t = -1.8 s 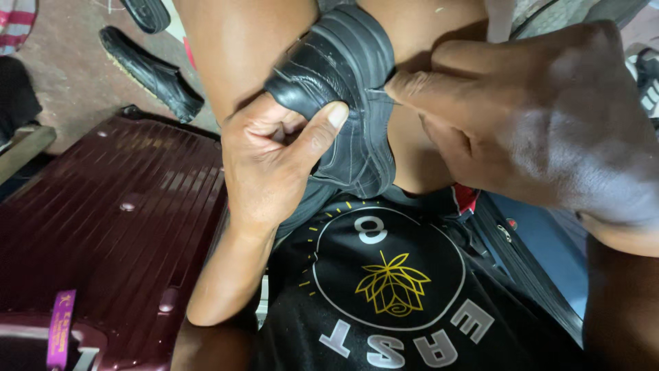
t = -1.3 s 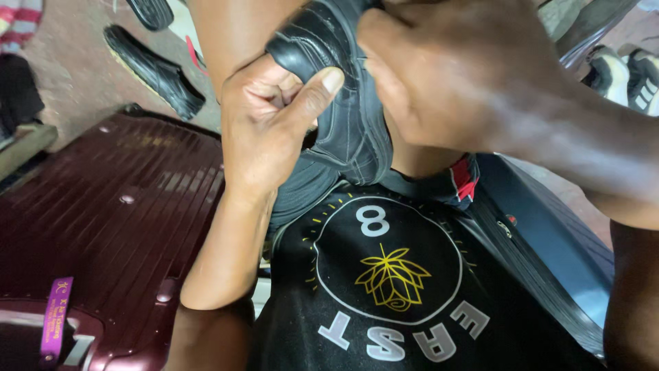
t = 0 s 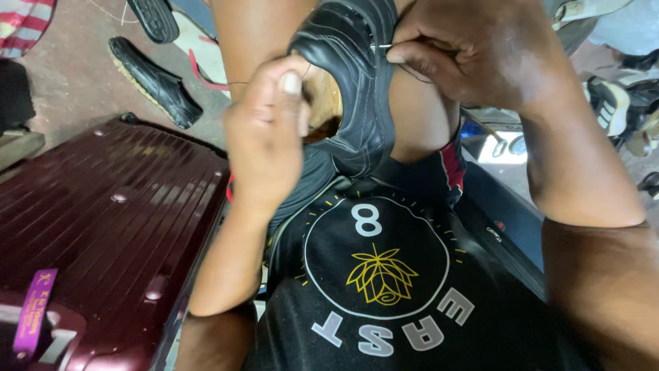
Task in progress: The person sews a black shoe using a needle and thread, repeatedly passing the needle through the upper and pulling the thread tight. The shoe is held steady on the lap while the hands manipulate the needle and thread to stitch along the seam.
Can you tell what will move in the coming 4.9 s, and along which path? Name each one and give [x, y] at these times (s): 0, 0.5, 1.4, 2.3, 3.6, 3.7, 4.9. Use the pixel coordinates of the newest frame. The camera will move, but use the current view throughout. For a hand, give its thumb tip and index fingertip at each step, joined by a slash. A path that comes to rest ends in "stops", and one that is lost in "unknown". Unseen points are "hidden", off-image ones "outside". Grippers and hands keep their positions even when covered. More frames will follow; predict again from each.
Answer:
black leather shoe: [352, 82] [348, 71] [351, 75] [386, 78] [374, 60] [375, 61] [351, 74]
stitching awl with yellowish handle: [422, 45] [381, 44] hidden [453, 90] [410, 84] [407, 84] [417, 49]
black thread: [239, 83] [253, 69] [251, 73] [430, 46] [402, 80] [404, 89] [300, 69]
left hand: [288, 82]/[300, 69] [319, 75]/[328, 58] [328, 81]/[330, 88] [374, 38]/[365, 34] [397, 112]/outside [398, 107]/outside [281, 94]/[269, 80]

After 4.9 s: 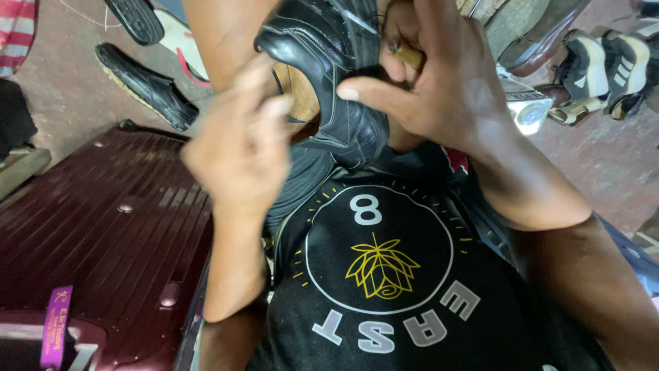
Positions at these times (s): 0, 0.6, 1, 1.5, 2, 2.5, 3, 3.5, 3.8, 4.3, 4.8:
black leather shoe: [332, 77] [335, 77] [329, 76] [335, 76] [339, 67] [340, 57] [340, 55] [333, 60] [335, 71] [346, 73] [347, 70]
stitching awl with yellowish handle: [396, 46] [437, 48] [383, 15] [433, 51] [474, 80] [419, 69] [371, 37] [355, 39] hidden hidden hidden
black thread: [278, 82] [241, 76] [226, 85] [228, 87] [397, 15] [232, 101] stops
left hand: [264, 104]/[251, 91] [282, 93]/[279, 98] [304, 81]/[294, 94] [335, 76]/[308, 76] [321, 57]/[326, 48] [321, 58]/[323, 58] [329, 64]/[329, 43] [328, 58]/[328, 38] [329, 63]/[327, 52] [337, 76]/[340, 62] [338, 75]/[341, 63]
right hand: [365, 92]/outside [402, 64]/[423, 58] [344, 4]/[357, 40] [377, 28]/[380, 25] [451, 59]/[442, 33] [403, 54]/[391, 40] [410, 44]/[397, 39] [395, 38]/[420, 48] [370, 36]/[394, 31] [397, 47]/[399, 43] [398, 55]/[412, 34]

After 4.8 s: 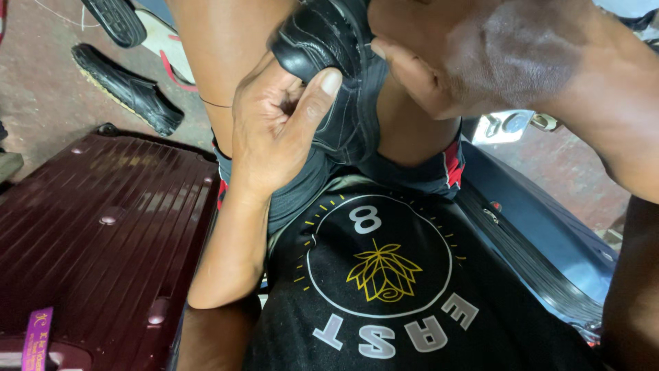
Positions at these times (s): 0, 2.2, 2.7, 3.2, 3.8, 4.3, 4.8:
black leather shoe: [342, 72] [336, 89] [344, 81] [347, 87] [369, 87] [370, 87] [356, 65]
black thread: [216, 104] [217, 108] [224, 107] [401, 38] [384, 57] [367, 76] [383, 99]
left hand: [333, 77]/[336, 64] [300, 82]/[305, 105] [312, 89]/[316, 105] [303, 101]/[282, 90] [326, 53]/[317, 4] [387, 111]/[332, 1] [379, 119]/[319, 7]

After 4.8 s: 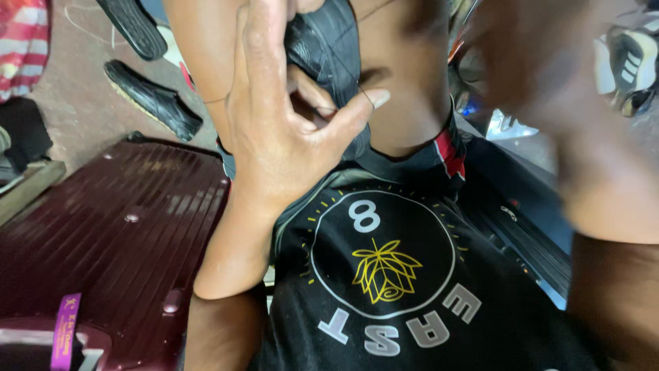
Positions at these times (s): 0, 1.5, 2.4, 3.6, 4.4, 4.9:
black leather shoe: [327, 57] [321, 75] [315, 80] [325, 69] [325, 62] [324, 63]
stitching awl with yellowish handle: hidden [419, 47] [359, 20] [409, 79] [354, 54] [359, 53]
black thread: [362, 91] [357, 26] [211, 86] [378, 95] stops
left hand: [357, 110]/[278, 1] [284, 79]/[260, 99] [283, 97]/[264, 130] [316, 57]/[319, 44] [322, 68]/[322, 54] [326, 72]/[328, 57]
right hand: [406, 69]/[438, 24] [365, 94]/outside [312, 6]/[339, 38] [404, 71]/[388, 56] [399, 69]/[387, 63] [381, 58]/[403, 64]

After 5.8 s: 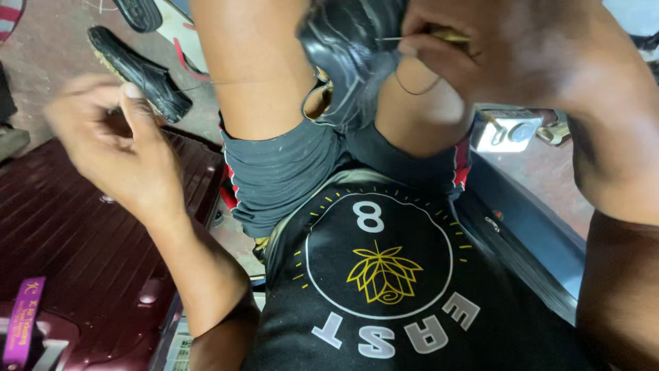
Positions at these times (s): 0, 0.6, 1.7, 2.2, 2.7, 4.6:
black leather shoe: [348, 60] [351, 62] [344, 74] [345, 64] [350, 70] [364, 62]
stitching awl with yellowish handle: [438, 36] [466, 29] [389, 54] [412, 40] hidden hidden
black thread: [237, 82] [285, 86] [404, 95] [405, 89] [402, 94] [393, 109]
left hand: [140, 72]/[145, 79] [269, 93]/[278, 97] [325, 79]/[324, 101] [326, 83]/[324, 103] [331, 97]/[312, 74] [394, 130]/[340, 11]
right hand: [412, 45]/[420, 30] [439, 39]/[442, 32] [402, 101]/[416, 76] [406, 79]/[423, 55] [461, 91]/[481, 58] unknown

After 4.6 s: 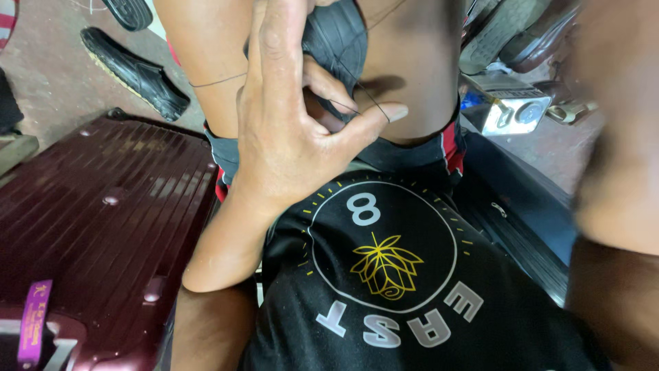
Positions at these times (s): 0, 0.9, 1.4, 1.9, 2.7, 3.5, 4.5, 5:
black leather shoe: [334, 49] [310, 48] [317, 56] [307, 63] [320, 46] [334, 15] [318, 26] [344, 36]
stitching awl with yellowish handle: hidden [385, 40] [442, 58] [436, 39] hidden [396, 41] [430, 36] [445, 34]
black thread: [369, 98] [230, 82] [241, 79] [244, 89] [199, 85] [199, 85] [199, 85] [202, 105]
left hand: [375, 119]/outside [132, 93]/[129, 137] [279, 83]/[254, 100] [204, 86]/[224, 100] [292, 53]/[291, 36] [334, 53]/[327, 24] [337, 36]/[336, 43] [101, 92]/[117, 102]

